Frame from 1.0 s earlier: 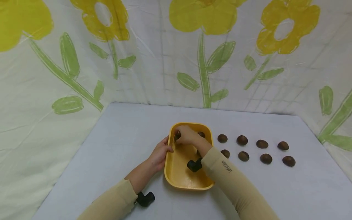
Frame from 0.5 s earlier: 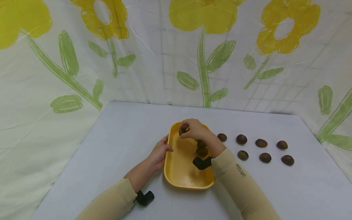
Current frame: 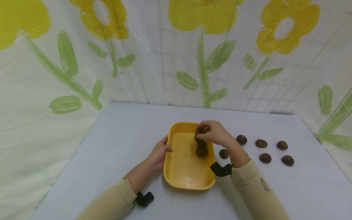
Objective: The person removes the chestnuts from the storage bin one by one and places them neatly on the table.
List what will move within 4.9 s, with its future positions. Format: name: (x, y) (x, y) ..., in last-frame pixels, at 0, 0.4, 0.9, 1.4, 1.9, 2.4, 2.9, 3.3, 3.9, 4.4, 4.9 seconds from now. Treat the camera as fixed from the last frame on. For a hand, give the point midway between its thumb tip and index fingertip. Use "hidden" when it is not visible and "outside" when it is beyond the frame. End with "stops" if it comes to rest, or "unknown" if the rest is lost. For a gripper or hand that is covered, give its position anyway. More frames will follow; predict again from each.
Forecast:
brown chestnut: (200, 131) (216, 136) (225, 150) (227, 160) (228, 166) (227, 174) (228, 175) stops
right hand: (195, 134) (211, 137) (219, 152) (221, 161) (221, 167) (220, 175) (221, 172) (224, 162) (213, 140) (195, 139) (193, 145)

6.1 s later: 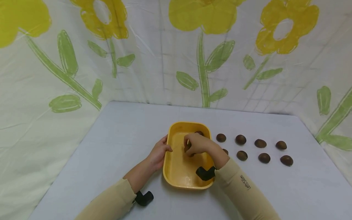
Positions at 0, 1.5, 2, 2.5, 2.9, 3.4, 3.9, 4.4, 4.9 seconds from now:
brown chestnut: (189, 147) (230, 155) (245, 163) (248, 172) (247, 173) (249, 174) stops
right hand: (183, 151) (222, 154) (237, 167) (242, 176) (241, 175) (243, 175) (240, 160) (225, 143) (205, 134)

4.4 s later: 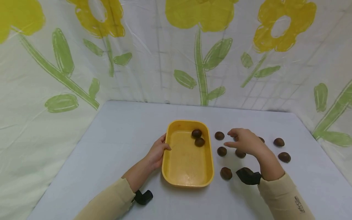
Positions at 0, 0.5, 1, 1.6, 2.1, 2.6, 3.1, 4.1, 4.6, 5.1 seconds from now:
brown chestnut: (200, 142) (200, 142) (200, 142) (200, 142) (193, 142) (191, 138) (202, 139) (244, 151) (260, 159) (272, 168)
right hand: (224, 141) (203, 133) (189, 131) (194, 139) (191, 146) (187, 144) (195, 142) (237, 152) (250, 161) (263, 169)

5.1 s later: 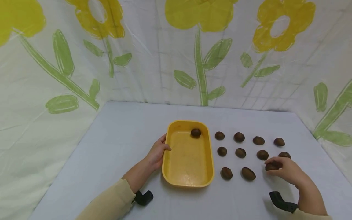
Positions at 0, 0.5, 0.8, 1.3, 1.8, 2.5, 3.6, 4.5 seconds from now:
brown chestnut: (272, 167) (271, 172) stops
brown chestnut: (196, 133) (196, 133) (196, 133) (196, 133) (196, 133) (196, 133) (189, 144) (208, 136)
right hand: (263, 168) (263, 173) (264, 174) (267, 166) (250, 140) (192, 133) (188, 148) (203, 138)

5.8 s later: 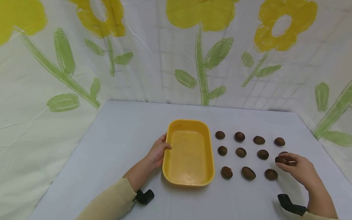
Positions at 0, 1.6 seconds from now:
brown chestnut: (282, 161) (293, 173)
right hand: (276, 160) (287, 173)

